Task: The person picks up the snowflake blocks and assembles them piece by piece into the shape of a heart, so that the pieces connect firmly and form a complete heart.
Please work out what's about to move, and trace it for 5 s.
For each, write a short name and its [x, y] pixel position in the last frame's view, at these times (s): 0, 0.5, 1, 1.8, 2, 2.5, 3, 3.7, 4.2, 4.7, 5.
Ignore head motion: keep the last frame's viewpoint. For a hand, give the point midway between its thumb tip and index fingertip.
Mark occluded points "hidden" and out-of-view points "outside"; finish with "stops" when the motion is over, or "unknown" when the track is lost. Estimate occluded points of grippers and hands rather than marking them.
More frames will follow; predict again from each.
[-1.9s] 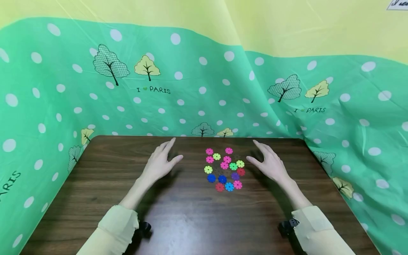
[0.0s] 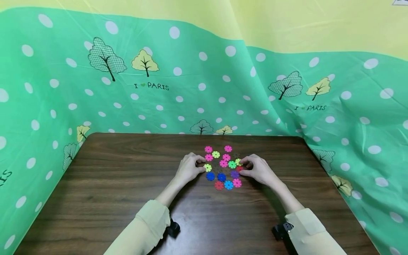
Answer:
yellow snowflake block: [208, 168] [207, 167] [207, 167] [207, 167] [206, 167] [204, 166] [197, 165] [200, 169] [202, 172] stops
red snowflake block: [240, 169] [240, 169] [240, 169] [242, 168] [243, 167] [243, 165] [239, 162] [223, 165] [215, 169] [213, 171] [212, 172]
left hand: [212, 166] [213, 167] [215, 167] [213, 168] [213, 168] [210, 166] [203, 164] [205, 167] [207, 169] stops
right hand: [247, 169] [247, 170] [246, 170] [247, 170] [247, 170] [249, 166] [245, 163] [232, 166] [224, 169] [221, 172] [220, 173]

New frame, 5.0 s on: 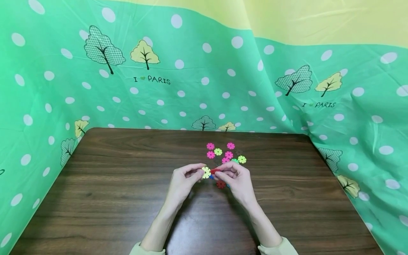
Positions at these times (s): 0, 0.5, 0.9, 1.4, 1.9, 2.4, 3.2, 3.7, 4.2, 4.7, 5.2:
yellow snowflake block: [205, 173] [205, 173] [205, 175] [206, 176] [206, 175] [200, 174] [198, 172] [195, 171] [192, 169] [192, 162] [193, 161]
red snowflake block: [215, 171] [215, 172] [214, 175] [214, 172] [212, 168] [203, 166] [199, 164] [196, 163] [192, 161] [193, 154] [194, 153]
left hand: [211, 171] [210, 171] [212, 172] [212, 174] [211, 173] [204, 174] [203, 172] [200, 172] [196, 169] [196, 162] [197, 161]
right hand: [223, 172] [220, 175] [220, 177] [219, 175] [226, 168] [242, 168] [248, 175] [245, 181] [245, 182] [246, 183] [247, 180]

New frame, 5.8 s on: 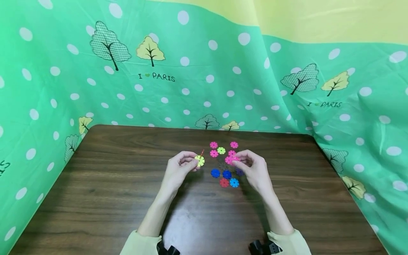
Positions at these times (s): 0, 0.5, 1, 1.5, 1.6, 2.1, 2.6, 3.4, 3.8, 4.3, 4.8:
yellow snowflake block: [200, 161] [208, 161] [208, 162] [207, 161] [207, 160] [207, 161] [208, 163] [209, 164] stops
red snowflake block: [202, 153] [211, 154] [211, 154] [209, 152] [209, 152] [207, 152] [207, 154] [207, 156] [204, 156] [203, 157] [202, 163]
pink snowflake block: [235, 159] [225, 158] [217, 157] [216, 156] [216, 157] [217, 159] [217, 162] stops
left hand: [203, 160] [212, 160] [212, 161] [212, 160] [211, 159] [211, 160] [212, 162] [213, 164] [212, 163] [211, 159] [216, 166]
right hand: [239, 160] [232, 156] [226, 157] [227, 158] [226, 158] [223, 161] [223, 163] [222, 164] [222, 160] stops

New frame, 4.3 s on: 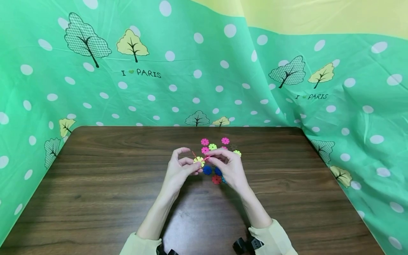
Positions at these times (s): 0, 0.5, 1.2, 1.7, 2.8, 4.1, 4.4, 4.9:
left hand: [201, 157] [207, 164] stops
right hand: [213, 157] [211, 157] [212, 154] [228, 149] [243, 151] [244, 154] [245, 153] [242, 149]

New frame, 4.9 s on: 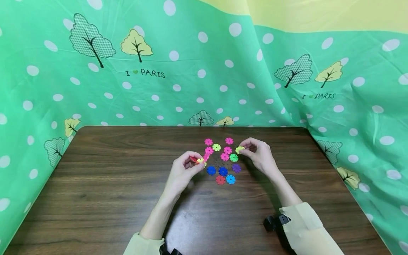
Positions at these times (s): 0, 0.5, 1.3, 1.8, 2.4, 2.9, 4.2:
yellow snowflake block: [201, 161] [202, 162] [204, 164] [204, 165] [204, 165] [204, 165] [204, 172]
pink snowflake block: [207, 157] [208, 158] [211, 162] [211, 162] [210, 162] [209, 163] [209, 165]
yellow snowflake block: [240, 150] [229, 150] [218, 155] [217, 155] [216, 156] [215, 156] [213, 158]
right hand: [247, 149] [235, 148] [226, 154] [225, 155] stops

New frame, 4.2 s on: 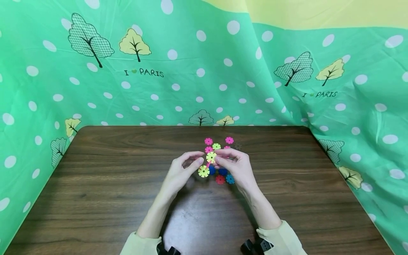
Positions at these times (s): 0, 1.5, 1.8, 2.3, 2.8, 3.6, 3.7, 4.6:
pink snowflake block: [208, 165] [198, 164] stops
yellow snowflake block: [212, 157] [199, 155] stops
green snowflake block: [233, 157] [233, 157] [233, 157] [233, 157] [233, 156] [235, 155] [236, 155] [227, 149]
right hand: [221, 155] [237, 149] [245, 150] [243, 154] [239, 156] [243, 155] [243, 154] [236, 149]

